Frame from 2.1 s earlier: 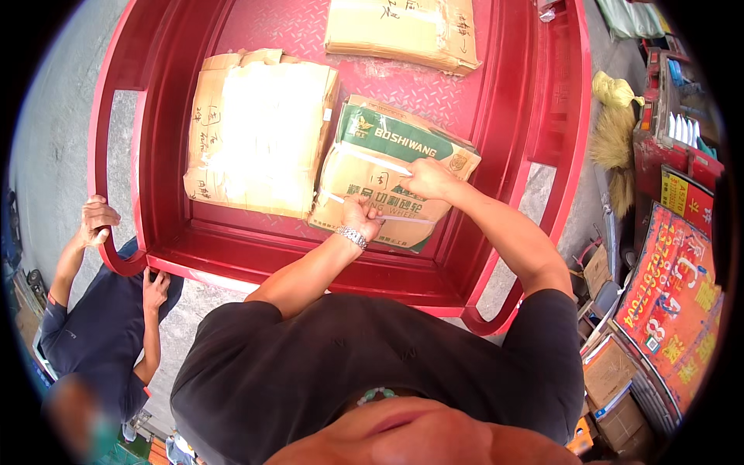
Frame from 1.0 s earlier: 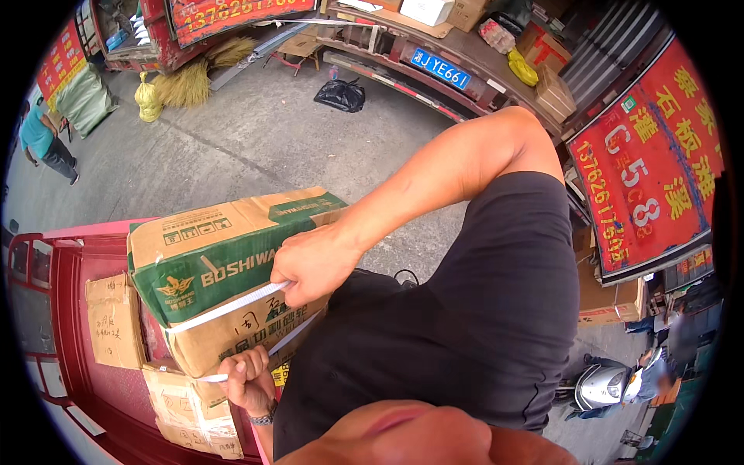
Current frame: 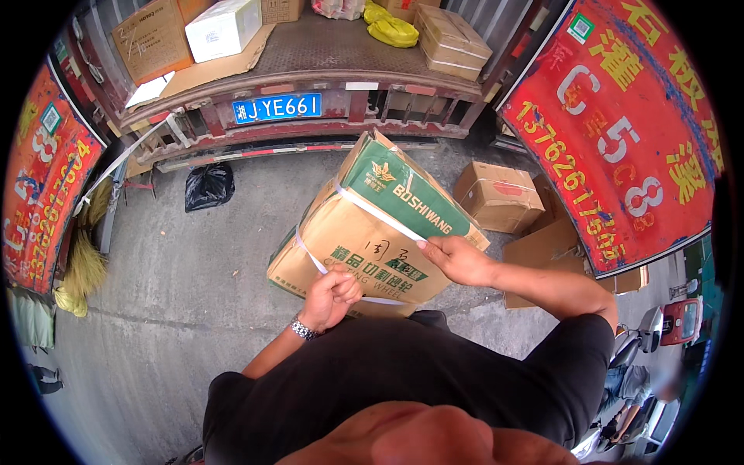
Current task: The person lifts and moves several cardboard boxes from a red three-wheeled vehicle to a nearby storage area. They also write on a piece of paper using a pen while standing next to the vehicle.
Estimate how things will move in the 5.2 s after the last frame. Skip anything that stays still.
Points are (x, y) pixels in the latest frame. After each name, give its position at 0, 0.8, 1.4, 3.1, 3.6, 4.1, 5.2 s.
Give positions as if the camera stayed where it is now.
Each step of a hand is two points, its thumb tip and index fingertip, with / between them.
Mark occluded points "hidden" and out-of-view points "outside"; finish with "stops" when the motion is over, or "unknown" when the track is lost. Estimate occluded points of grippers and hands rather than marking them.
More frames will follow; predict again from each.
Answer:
green and brown Boshiwang box: (374, 232) (383, 40) stops
long yellow plastic bag: (391, 26) (391, 26) (378, 24) outside outside outside outside
long cardboard box with white straps: (451, 42) (451, 42) (451, 42) (451, 42) (451, 42) (443, 38) (354, 23)
left hand: (346, 273)/(331, 283) (366, 38)/(365, 39) (360, 65)/(358, 57) outside outside (332, 30)/(326, 35) (328, 11)/(340, 16)
right hand: (421, 243)/(434, 260) (413, 51)/(414, 62) (399, 35)/(412, 36) outside (438, 58)/(448, 61) (436, 53)/(450, 38) outside

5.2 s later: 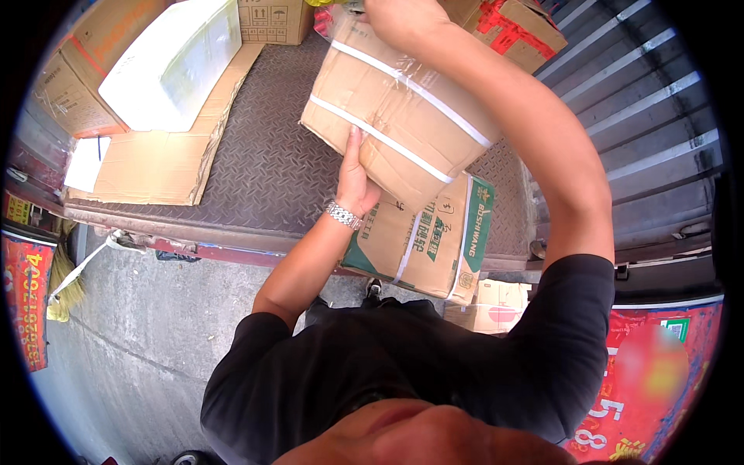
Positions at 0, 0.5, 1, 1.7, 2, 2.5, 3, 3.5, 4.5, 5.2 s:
green and brown Boshiwang box: (428, 238) (428, 238) (438, 218) (512, 198) (511, 207) (521, 252) stops
long cardboard box with white straps: (401, 110) (209, 133) (208, 106) stops
left hand: (351, 126)/(378, 121) (180, 238)/(191, 228) (347, 181)/(345, 161) (462, 174)/(464, 162) (463, 165)/(456, 143) (479, 374)/(496, 360) outside (278, 458)/(275, 438) (369, 383)/(383, 361) (483, 337)/(479, 331)
right hand: (371, 10)/(375, 12) (190, 258)/(201, 248) (408, 294)/(425, 272) (520, 242)/(518, 228) (516, 238)/(523, 230) (403, 438)/(402, 442) (307, 452)/(304, 446) (393, 363)/(382, 358) (488, 349)/(486, 327) (483, 354)/(483, 340)

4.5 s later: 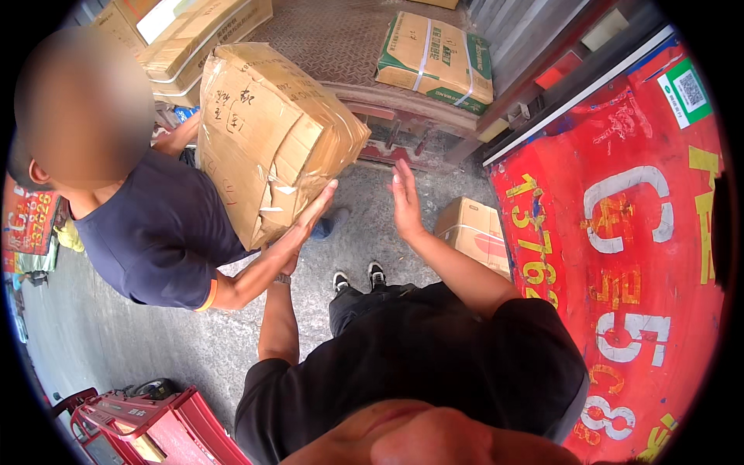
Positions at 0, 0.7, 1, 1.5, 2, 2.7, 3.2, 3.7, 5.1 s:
long cardboard box with white straps: (203, 41) (203, 41) (203, 41) (203, 41) (203, 41) (203, 41) (203, 41) (203, 41) (224, 50)
worn taped cardboard box with handwriting: (273, 139) (273, 139) (273, 139) (273, 139) (423, 34) (428, 15) outside (391, 1) hidden
left hand: (265, 224)/(289, 207) (419, 200)/(423, 203) (384, 197)/(383, 201) (337, 125)/(342, 127) (330, 18)/(348, 24) unknown
right hand: (397, 178)/(402, 162) (423, 226)/(428, 215) (428, 205)/(432, 194) (460, 153)/(466, 140) (488, 50)/(506, 44) (479, 29)/(494, 44) (488, 21)/(496, 27) (483, 37)/(484, 36) outside

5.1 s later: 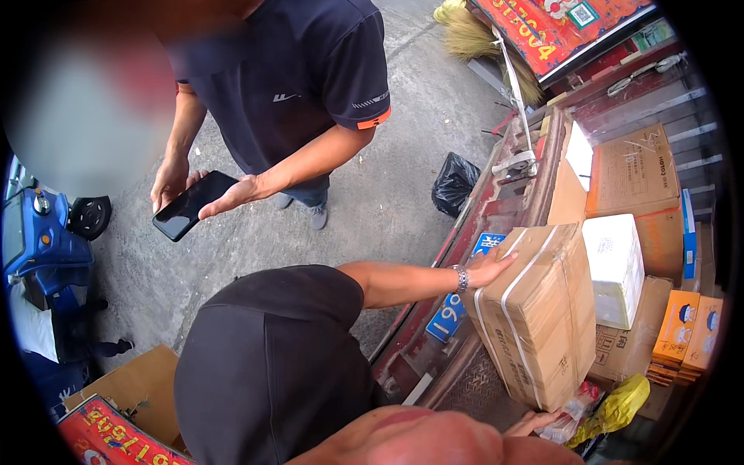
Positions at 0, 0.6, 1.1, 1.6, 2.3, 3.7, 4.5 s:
long cardboard box with white straps: (537, 314) (430, 349) (478, 406) outside outside outside outside
left hand: (514, 256)/(496, 248) (326, 278)/(347, 276) (364, 333)/(387, 332) outside (428, 464)/outside (337, 369)/(335, 363) outside
right hand: (562, 407)/(562, 403) (488, 459)/(491, 448) outside unknown

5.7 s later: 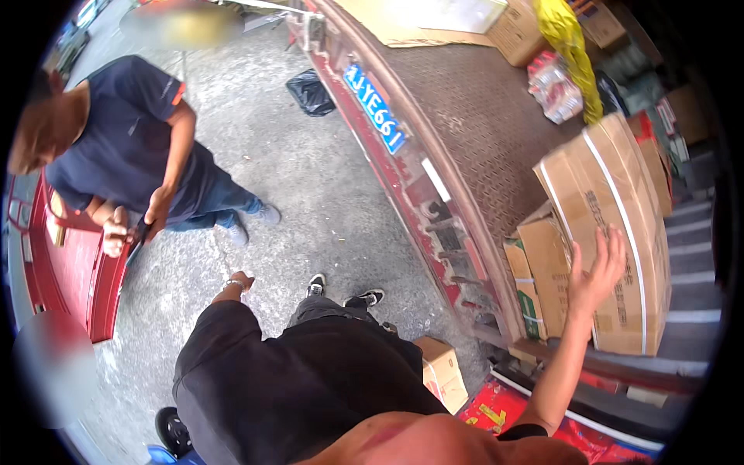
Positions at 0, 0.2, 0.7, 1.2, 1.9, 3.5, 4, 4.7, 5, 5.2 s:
long cardboard box with white straps: (610, 232) (615, 217) (608, 199) (605, 196) (610, 214) (639, 199) (630, 182) (640, 229) (643, 262) (617, 217)
left hand: (254, 279)/(243, 279) (269, 266)/(260, 269) (305, 292)/(298, 290) (319, 312)/(311, 312) (327, 307)/(319, 308) (250, 310)/(245, 317) (311, 316)/(304, 314) (311, 305)/(307, 301) (398, 201)/(400, 199) (491, 137)/(504, 152)
right hand: (581, 242)/(602, 228) (610, 155)/(635, 130) (574, 124)/(591, 102) (588, 139)/(598, 116) (583, 176)/(593, 172) (691, 187)/(693, 198) (690, 176)/(691, 186) unknown

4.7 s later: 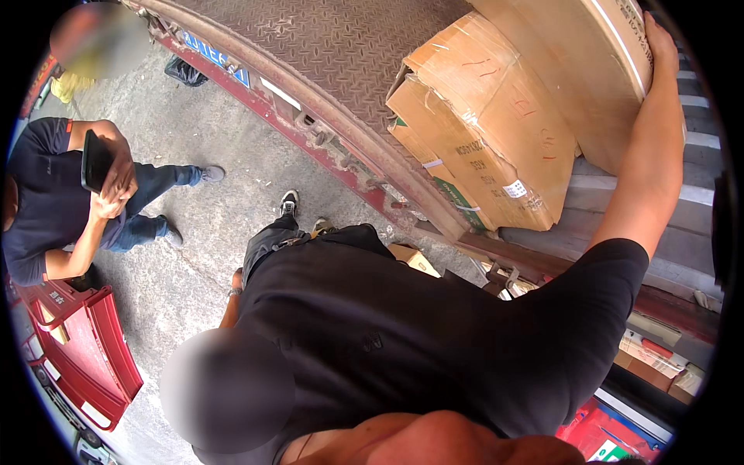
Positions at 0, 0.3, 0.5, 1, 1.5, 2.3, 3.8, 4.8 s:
long cardboard box with white straps: (584, 63) (602, 105) (514, 43) (536, 23) (613, 134) (665, 175) (650, 115) (650, 115)
left hand: (249, 268)/(246, 265) (243, 140)/(251, 134) (293, 21)/(331, 27) outside (658, 41)/(662, 49) (604, 101)/(612, 71) (116, 100)/(121, 95) outside

